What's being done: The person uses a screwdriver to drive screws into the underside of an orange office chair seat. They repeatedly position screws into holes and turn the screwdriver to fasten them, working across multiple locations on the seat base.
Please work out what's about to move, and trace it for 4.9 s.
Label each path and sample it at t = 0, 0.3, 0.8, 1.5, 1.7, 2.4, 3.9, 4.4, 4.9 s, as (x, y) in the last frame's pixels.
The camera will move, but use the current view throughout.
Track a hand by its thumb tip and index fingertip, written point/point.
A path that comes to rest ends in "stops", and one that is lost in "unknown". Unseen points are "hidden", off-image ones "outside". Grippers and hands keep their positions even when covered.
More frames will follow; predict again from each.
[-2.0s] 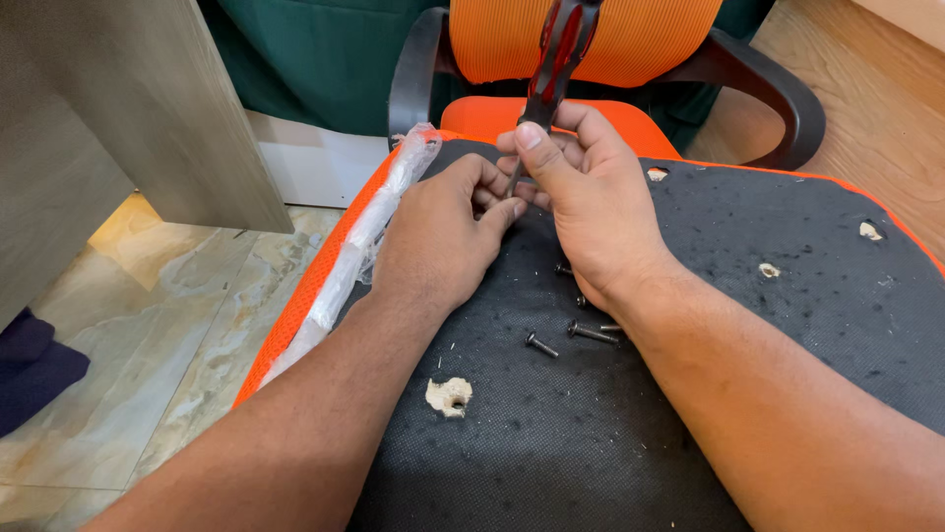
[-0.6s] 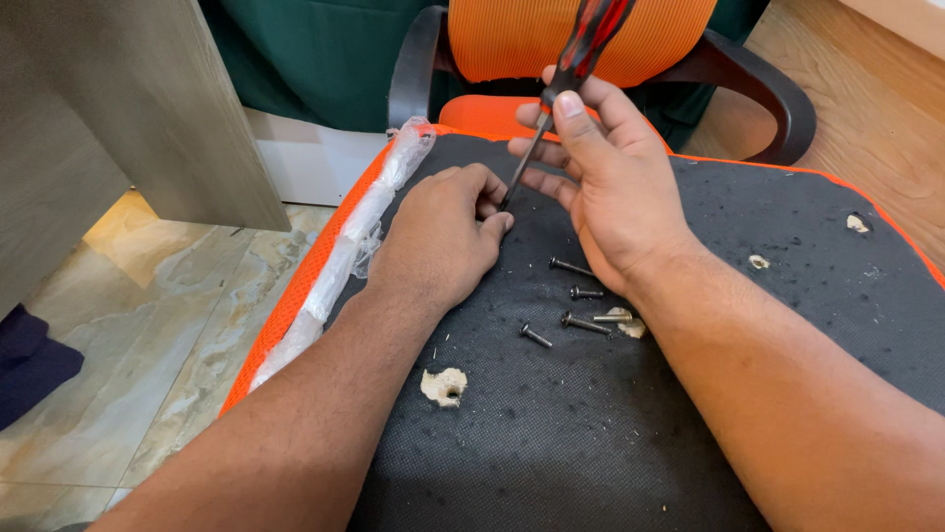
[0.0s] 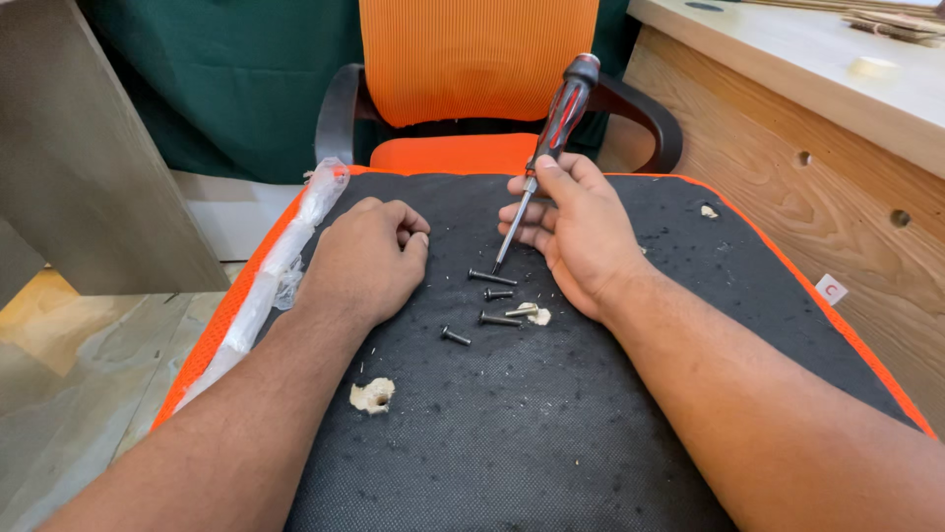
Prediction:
red and black screwdriver: (549, 148) (565, 178) (584, 187) (619, 198) (626, 199) (668, 195) (701, 215) (741, 198) (764, 201)
orange chair seat with black underside: (517, 347) (517, 347) (517, 347) (545, 358) (537, 355) (534, 360) (541, 443) (545, 471) (562, 493)
long black screw: (492, 278) (492, 278) (492, 278) (492, 278) (492, 278) (510, 277) (551, 282) (569, 277) (589, 267)
left hand: (417, 243)/(418, 240) (437, 263)/(434, 250) (449, 267)/(447, 254) (465, 258)/(444, 258) (454, 259)/(433, 258) (432, 287)/(424, 267) (532, 368)/(510, 355) (510, 326)/(496, 321) (604, 327)/(606, 316)
right hand: (547, 159)/(537, 169) (563, 187)/(548, 196) (582, 193)/(567, 204) (618, 209)/(595, 216) (627, 209)/(600, 216) (667, 213)/(639, 205) (698, 229)/(669, 225) (742, 210)/(712, 214) (756, 212)/(729, 212)

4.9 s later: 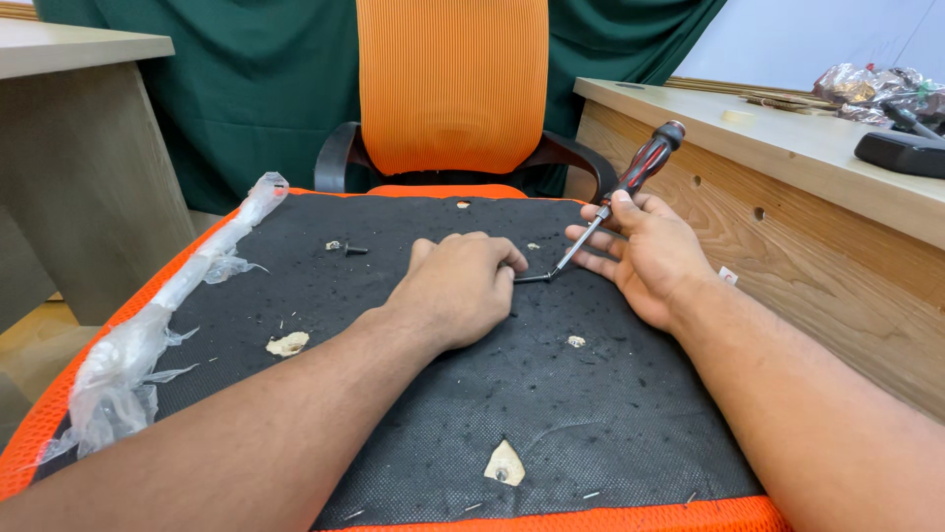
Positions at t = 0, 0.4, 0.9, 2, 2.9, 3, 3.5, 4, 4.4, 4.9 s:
red and black screwdriver: (628, 186) (637, 187) (690, 196) (664, 194) (650, 192) (642, 193) (644, 198) (638, 184) (630, 182) (603, 186)
long black screw: (532, 278) (532, 278) (508, 276) hidden hidden hidden hidden (567, 304) (567, 306) hidden
left hand: (506, 274)/(515, 276) (520, 272)/(519, 272) (504, 259)/(508, 247) (580, 309)/(578, 296) (577, 320)/(563, 303) (579, 323)/(565, 303) (569, 318)/(560, 309) (571, 316)/(564, 311) (576, 319)/(567, 317) (579, 324)/(550, 323)
right hand: (621, 192)/(608, 198) (637, 188)/(617, 196) (674, 201)/(665, 208) (653, 205)/(640, 211) (643, 203)/(632, 204) (635, 206)/(622, 206) (639, 208)/(626, 209) (635, 198)/(623, 195) (625, 198)/(619, 187) (582, 244)/(561, 237)

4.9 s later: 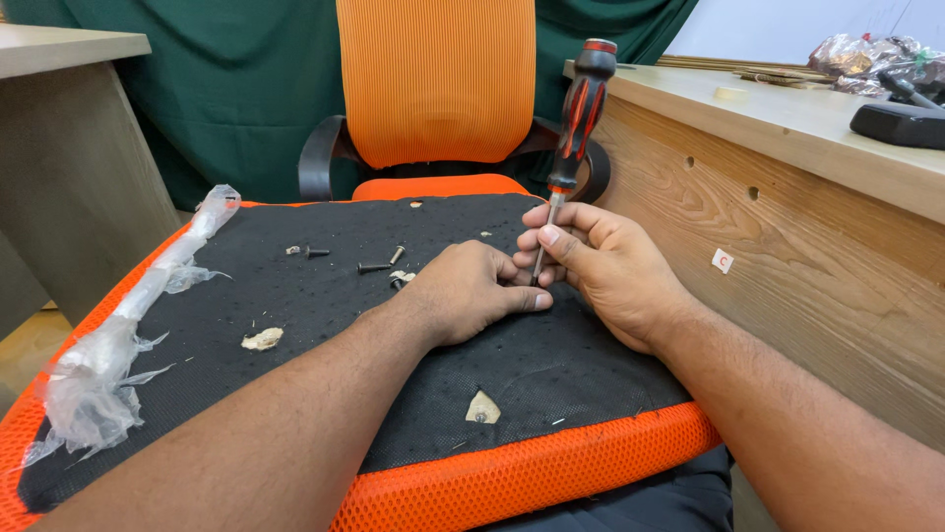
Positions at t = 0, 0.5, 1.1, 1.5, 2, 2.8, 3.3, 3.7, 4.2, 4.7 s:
red and black screwdriver: (564, 170) (558, 169) (561, 171) (563, 169) (548, 171) (557, 172) (555, 171) (541, 173) (536, 173) (548, 174)
left hand: (548, 306)/(523, 307) (546, 305)/(519, 303) (541, 311)/(522, 306) (534, 313)/(515, 271) (528, 308)/(510, 274) stops

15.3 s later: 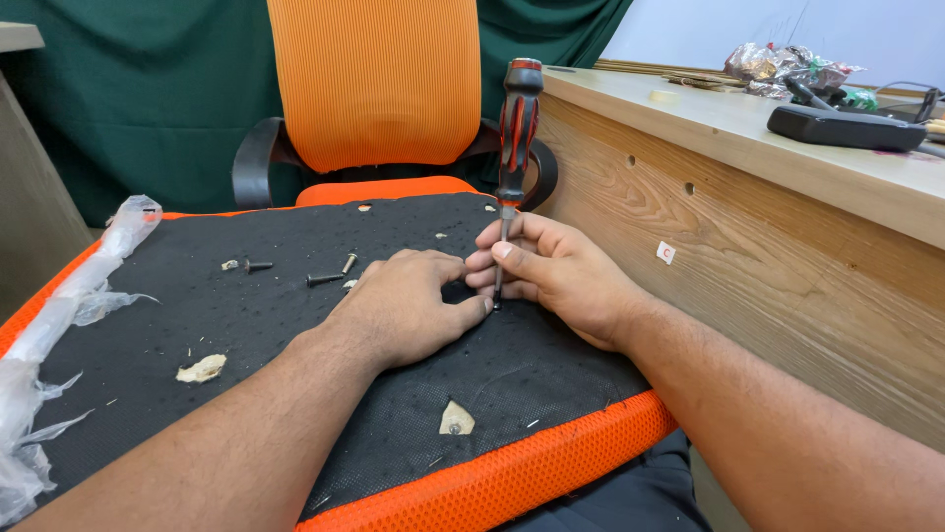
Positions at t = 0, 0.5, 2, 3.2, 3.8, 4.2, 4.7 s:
left hand: (486, 309)/(467, 286) (480, 309)/(468, 283) (482, 309)/(467, 284) (481, 308)/(469, 289) (487, 313)/(470, 305) stops

